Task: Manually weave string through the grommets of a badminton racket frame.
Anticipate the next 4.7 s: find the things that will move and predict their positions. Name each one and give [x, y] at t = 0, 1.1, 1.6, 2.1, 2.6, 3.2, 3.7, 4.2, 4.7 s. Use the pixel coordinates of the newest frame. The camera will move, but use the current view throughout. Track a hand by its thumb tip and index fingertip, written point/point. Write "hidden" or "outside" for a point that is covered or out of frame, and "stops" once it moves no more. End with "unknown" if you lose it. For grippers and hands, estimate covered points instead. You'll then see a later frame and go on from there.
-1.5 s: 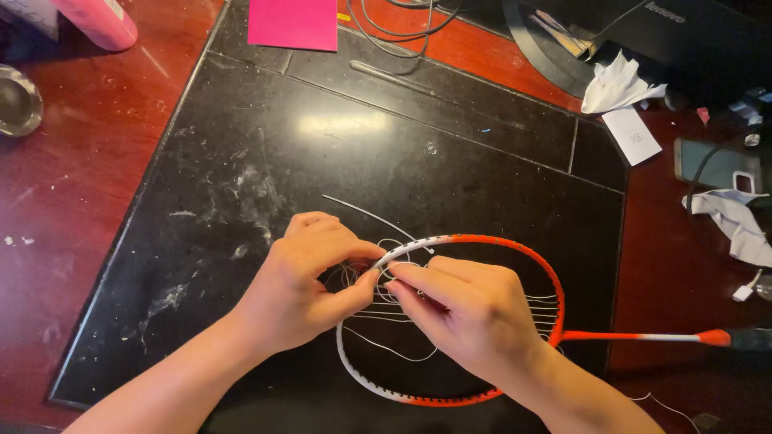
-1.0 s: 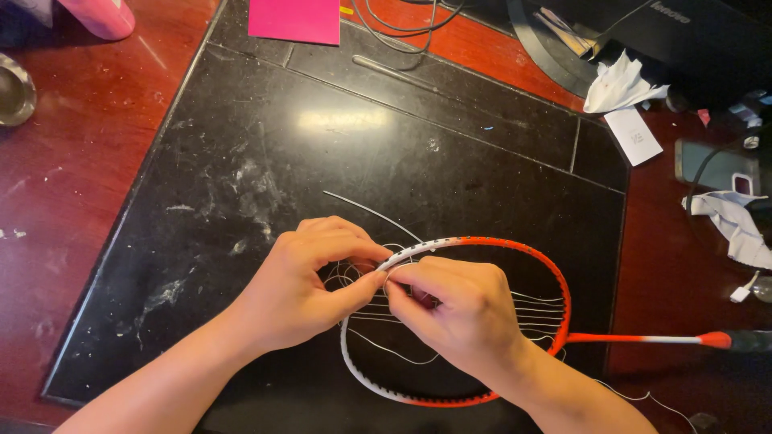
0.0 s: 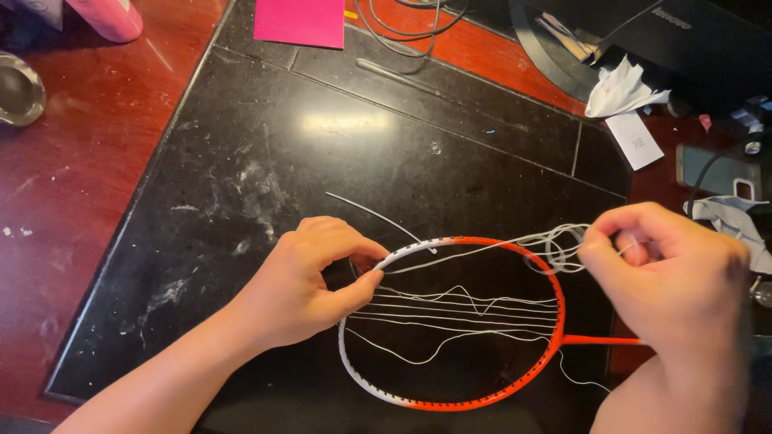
orange and white badminton racket: [560, 339] [542, 332] [524, 326] [532, 324] stops
white racket string: [557, 247] [536, 233] [518, 282] [471, 380] [467, 364] [471, 365] [464, 361] [499, 321] [503, 320]
left hand: [376, 279]/[382, 261] [368, 272]/[369, 266] [353, 271]/[356, 252] [476, 380]/[483, 355] [465, 393]/[456, 378] [503, 340]/[481, 347] [510, 327]/[518, 323] [514, 286]/[511, 278] [506, 290]/[501, 283]
right hand: [596, 230]/[605, 231] [634, 218]/[648, 216] [676, 288]/[705, 295] [492, 399]/[484, 392] [476, 377]/[488, 366] [481, 359]/[484, 345] [508, 334]/[495, 333] [549, 292]/[553, 280] [524, 295]/[532, 275]

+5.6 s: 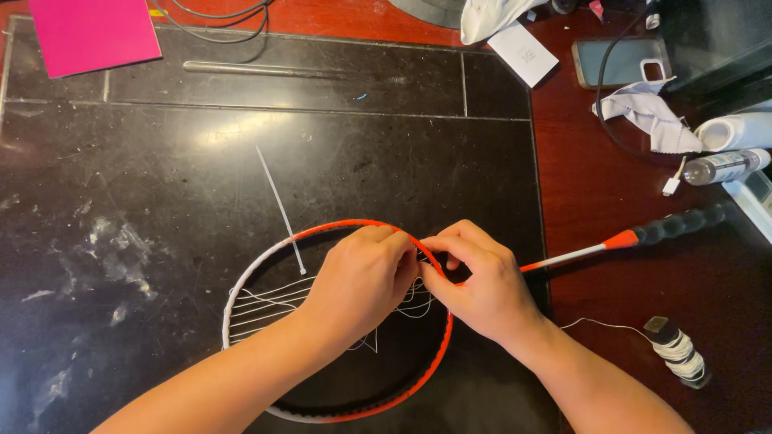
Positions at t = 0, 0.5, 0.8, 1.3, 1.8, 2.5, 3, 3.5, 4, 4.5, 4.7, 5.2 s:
orange and white badminton racket: [450, 291] [449, 298] [452, 303] [457, 288] [464, 295] [465, 299] [470, 298] stops
white racket string: [413, 297] [407, 295] [407, 298] [396, 276] [436, 263] [459, 241] [443, 275] [533, 200] [470, 246] [476, 253] [482, 256] [518, 217]
left hand: [410, 264]/[402, 256] [420, 257]/[403, 238] [425, 262]/[404, 250] [291, 250]/[280, 239] [287, 243]/[283, 253] [284, 243]/[286, 258] [289, 244]/[291, 260] [286, 246]/[289, 260] [290, 246]/[289, 258] [290, 249]/[290, 256] [294, 255]/[295, 257] [293, 258]/[294, 258]
right hand: [427, 267]/[424, 243] [432, 262]/[423, 246] [430, 249]/[423, 253] [476, 214]/[464, 218] [652, 181]/[640, 175] outside/[769, 149] [463, 247]/[452, 224] [681, 145]/[673, 147] [505, 227]/[492, 209] [479, 242]/[479, 236] [487, 242]/[486, 236] [568, 206]/[574, 161]

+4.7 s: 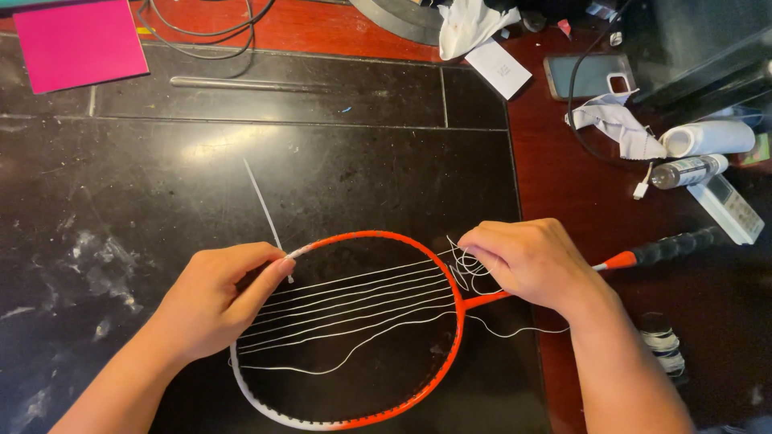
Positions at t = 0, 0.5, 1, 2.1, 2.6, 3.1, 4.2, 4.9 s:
white racket string: [466, 263] [498, 224] [475, 240] [447, 259] [450, 263] [451, 263] [440, 267] [428, 281]
left hand: [284, 267]/[284, 270] [283, 270]/[284, 271] [285, 270]/[286, 271] [286, 274]/[286, 272] [285, 273]/[287, 271] [285, 274]/[287, 272] [286, 274]/[286, 273] [401, 278]/[389, 277]
right hand: [470, 248]/[469, 243] [543, 212]/[547, 171] [535, 217]/[544, 184] [447, 246]/[448, 235] [448, 248]/[448, 237] [449, 248]/[449, 240] [436, 252]/[434, 244] [427, 259]/[417, 247]

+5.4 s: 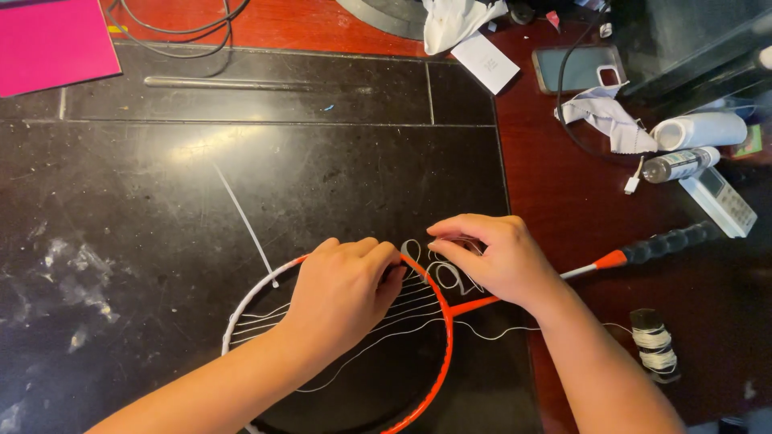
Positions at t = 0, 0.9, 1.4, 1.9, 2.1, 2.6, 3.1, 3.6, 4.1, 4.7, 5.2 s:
orange and white badminton racket: [449, 312] [450, 319] [450, 319] [450, 319] [450, 319] [449, 321] [448, 318] [451, 323] [449, 323] [480, 315] [465, 312]
white racket string: [442, 271] [427, 272] [429, 275] [429, 275] [427, 280] [421, 298] [408, 295] [320, 243] [400, 264] [214, 246] [153, 299]
left hand: [399, 273]/[389, 270] [416, 341]/[428, 320] [411, 345]/[416, 330] [410, 346]/[415, 331] [413, 346]/[421, 327] [403, 284]/[382, 285] [366, 254]/[352, 250] [140, 148]/[144, 157] [364, 273]/[371, 250] outside [20, 240]/outside
right hand: [435, 247]/[432, 233] [426, 247]/[429, 247] [428, 248]/[428, 247] [428, 251]/[429, 251] [426, 256]/[427, 257] [416, 266]/[420, 264] [417, 278]/[412, 263] [417, 283]/[409, 267] [416, 283]/[410, 267] [451, 269]/[451, 257] [436, 270]/[433, 255]

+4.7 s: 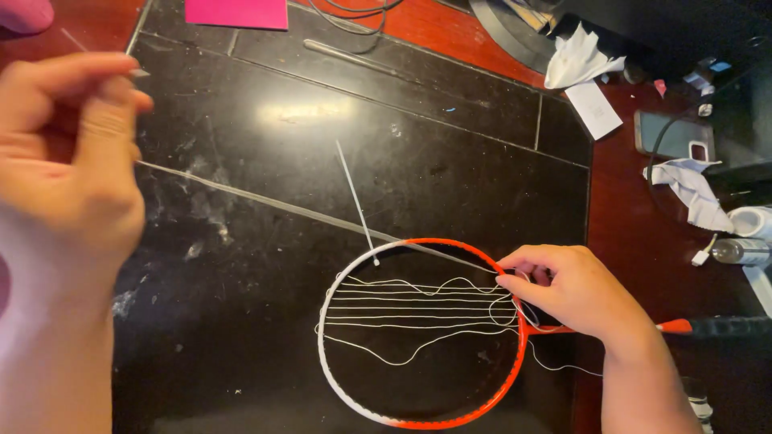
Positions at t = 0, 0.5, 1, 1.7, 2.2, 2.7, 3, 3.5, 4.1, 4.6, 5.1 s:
orange and white badminton racket: [523, 330] [509, 325] [512, 336] [517, 342] [514, 339] [514, 337] [513, 336] [501, 328] [500, 333] [495, 333] [481, 337]
white racket string: [302, 211] [255, 249] [443, 241] [387, 195] [292, 226] [255, 237] [246, 248] [236, 252] [224, 263] [235, 273] [292, 263]
white zip tie: [357, 203] [357, 203] [357, 203] [357, 203] [357, 203] [357, 203] [357, 203] [357, 203] [357, 203] [357, 203] [334, 215]
left hand: [126, 103]/[130, 92] [158, 167]/[130, 124] [499, 308]/[477, 283] [356, 149]/[353, 161] [281, 173]/[277, 183] [247, 210]/[237, 215] [246, 234]/[229, 243] [241, 241]/[225, 245] [220, 274]/[208, 270] [231, 293]/[219, 293] [304, 300]/[298, 292]
right hand: [502, 281]/[501, 269] [488, 278]/[485, 264] [490, 284]/[488, 278] [476, 302]/[486, 285] [474, 300]/[485, 280] [482, 301]/[487, 286] [480, 299]/[488, 288] [487, 294]/[493, 289] [489, 311]/[495, 309] [475, 307]/[482, 289] [344, 233]/[357, 210]

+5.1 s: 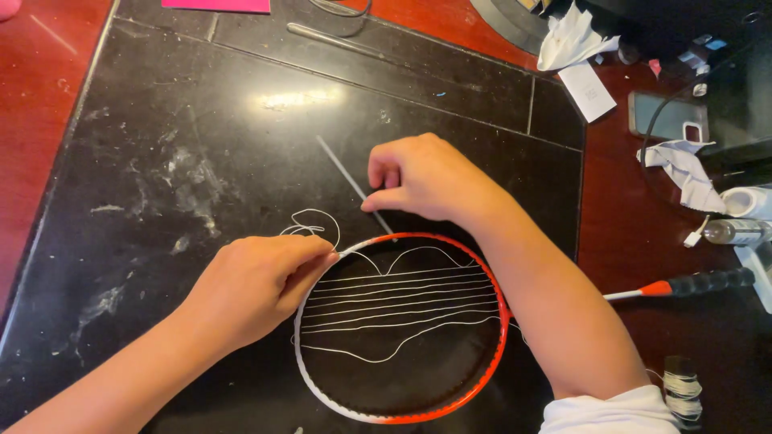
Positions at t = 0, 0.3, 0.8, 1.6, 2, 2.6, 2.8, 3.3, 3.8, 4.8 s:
orange and white badminton racket: [505, 313] [505, 313] [505, 313] [505, 313] [505, 313] [489, 305] [489, 305] [486, 305] stops
white racket string: [320, 231] [330, 206] [358, 227] [398, 212] [381, 261] [359, 274] [355, 279] [347, 278] [335, 278] [330, 279]
white zip tie: [358, 190] [461, 110] [513, 99] stops
left hand: [330, 268]/[323, 260] [330, 260]/[321, 202] [306, 191]/[304, 109] [340, 221]/[349, 186] [340, 256]/[351, 244] [302, 260]/[311, 245] [296, 263]/[309, 243] [295, 266]/[311, 253] [299, 273]/[311, 260] [299, 247]/[297, 225]
right hand: [368, 208]/[382, 187] [432, 138]/[436, 123] [363, 254]/[361, 226] [440, 218]/[439, 222] [374, 273]/[374, 250] [358, 283]/[354, 273] [357, 289]/[351, 278] [354, 286]/[347, 277] [340, 283]/[342, 274] [338, 284]/[334, 270]

